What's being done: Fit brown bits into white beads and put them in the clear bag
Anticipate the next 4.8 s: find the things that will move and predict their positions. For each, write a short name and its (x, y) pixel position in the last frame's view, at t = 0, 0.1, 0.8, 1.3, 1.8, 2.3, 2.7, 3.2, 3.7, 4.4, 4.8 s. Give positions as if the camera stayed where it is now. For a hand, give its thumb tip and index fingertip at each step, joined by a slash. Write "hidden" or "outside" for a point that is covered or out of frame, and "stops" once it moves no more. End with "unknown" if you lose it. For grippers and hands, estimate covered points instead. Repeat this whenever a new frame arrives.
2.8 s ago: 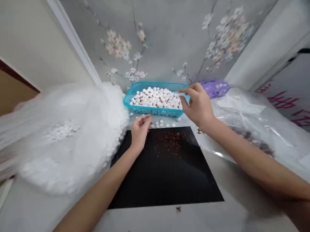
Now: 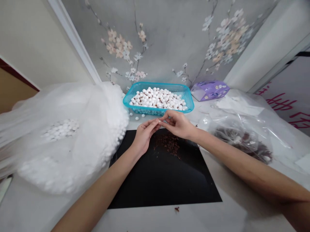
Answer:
left hand: (158, 121)/(159, 120) (158, 120)/(160, 120) (156, 122)/(157, 121) (157, 126)/(157, 126) (154, 120)/(152, 121) (156, 118)/(157, 116) (157, 120)/(158, 117) (157, 120)/(157, 118) (157, 120)/(157, 117) (160, 127)/(164, 123) (158, 126)/(161, 125)
right hand: (159, 124)/(162, 123) (159, 124)/(162, 122) (179, 100)/(176, 93) (162, 130)/(159, 130) (158, 129)/(156, 127) (160, 120)/(161, 123) (160, 120)/(162, 123) (159, 120)/(162, 122) (158, 119)/(161, 122) (165, 127)/(165, 128) (166, 134)/(166, 138)

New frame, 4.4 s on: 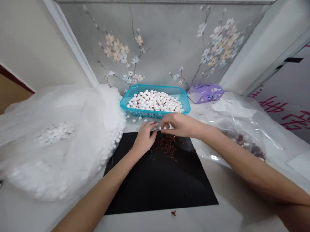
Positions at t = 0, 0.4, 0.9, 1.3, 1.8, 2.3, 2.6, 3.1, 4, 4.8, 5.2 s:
white bead: hidden hidden hidden hidden hidden hidden hidden hidden hidden (159, 127) (155, 122)
left hand: (157, 130)/(162, 125) (156, 129)/(158, 127) (157, 130)/(159, 129) (160, 126)/(160, 123) (160, 126)/(160, 124) (158, 124)/(159, 122) (158, 125)/(159, 122) (157, 124)/(158, 122) (154, 121)/(156, 122) (160, 128)/(159, 127) (157, 124)/(156, 121)
right hand: (163, 130)/(162, 130) (164, 137)/(163, 140) (165, 130)/(164, 134) (167, 122)/(166, 124) (163, 124)/(162, 126) (162, 122)/(161, 124) (160, 122)/(161, 122) (158, 126)/(159, 123) (157, 127)/(156, 121) (164, 135)/(162, 136) (162, 131)/(160, 134)

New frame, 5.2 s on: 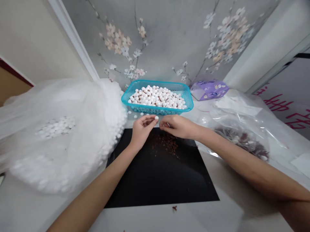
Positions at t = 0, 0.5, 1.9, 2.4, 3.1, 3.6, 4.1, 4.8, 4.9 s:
white bead: (156, 118) (160, 120) (159, 119) (165, 108) hidden hidden hidden hidden hidden
left hand: (159, 120)/(157, 117) (161, 122)/(161, 119) (159, 121)/(159, 118) (159, 120)/(159, 116) (158, 119)/(158, 119) (160, 120)/(161, 118) (155, 117)/(155, 115) (161, 120)/(163, 120) (160, 119)/(161, 119)
right hand: (163, 128)/(162, 130) (163, 117)/(162, 118) (160, 123)/(159, 119) (168, 110)/(166, 107) (169, 125)/(166, 123) (161, 125)/(158, 123) (166, 133)/(164, 136) (166, 118)/(163, 118) (166, 118)/(163, 118)

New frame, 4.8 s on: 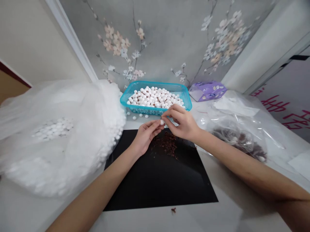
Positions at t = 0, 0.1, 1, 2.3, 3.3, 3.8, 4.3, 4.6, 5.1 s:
left hand: (160, 121)/(162, 121) (158, 120)/(160, 120) (158, 121)/(159, 122) (152, 116)/(158, 117) (160, 122)/(160, 119) (157, 121)/(157, 118) (157, 120)/(156, 118) (158, 120)/(157, 117) (158, 120)/(159, 117)
right hand: (165, 119)/(162, 119) (165, 119)/(162, 119) (161, 124)/(161, 124) (176, 102)/(176, 97) (163, 125)/(161, 120) (167, 131)/(166, 134) (172, 134)/(169, 135) (167, 125)/(164, 126) (164, 118)/(165, 119)

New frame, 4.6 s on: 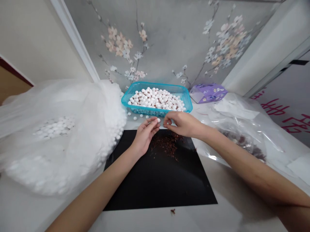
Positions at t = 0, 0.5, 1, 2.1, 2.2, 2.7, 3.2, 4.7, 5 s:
left hand: (158, 121)/(157, 118) (159, 121)/(159, 118) (158, 120)/(159, 119) (160, 122)/(161, 122) (160, 122)/(161, 123) (160, 121)/(161, 123) (152, 118)/(154, 119) (154, 121)/(156, 119) (155, 121)/(155, 120)
right hand: (167, 126)/(165, 127) (165, 119)/(166, 120) (165, 119)/(166, 121) (163, 119)/(162, 120) (164, 120)/(161, 121) (163, 121)/(162, 121) (163, 125)/(159, 124) (163, 126)/(161, 127) (163, 126)/(161, 127)

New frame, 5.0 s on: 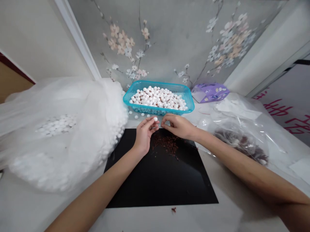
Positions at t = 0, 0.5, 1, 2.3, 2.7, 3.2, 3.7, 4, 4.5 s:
white bead: (155, 119) (159, 119) (159, 119) (160, 119) (160, 120) (160, 121) (159, 120) (160, 120) (161, 122)
small brown bit: (161, 125) (163, 117) (162, 119) (162, 120) (162, 120) hidden hidden hidden hidden
left hand: (156, 120)/(156, 119) (159, 120)/(160, 118) (158, 120)/(160, 118) (160, 120)/(161, 119) (160, 121)/(161, 119) (161, 122)/(161, 121) (158, 118)/(160, 121) (159, 119)/(161, 123) (161, 120)/(162, 124)
right hand: (164, 125)/(162, 126) (163, 116)/(164, 117) (164, 118)/(163, 116) (163, 122)/(168, 119) (163, 120)/(163, 120) (163, 121)/(164, 122) (162, 124)/(162, 120) (164, 124)/(161, 123) (164, 124)/(163, 125)

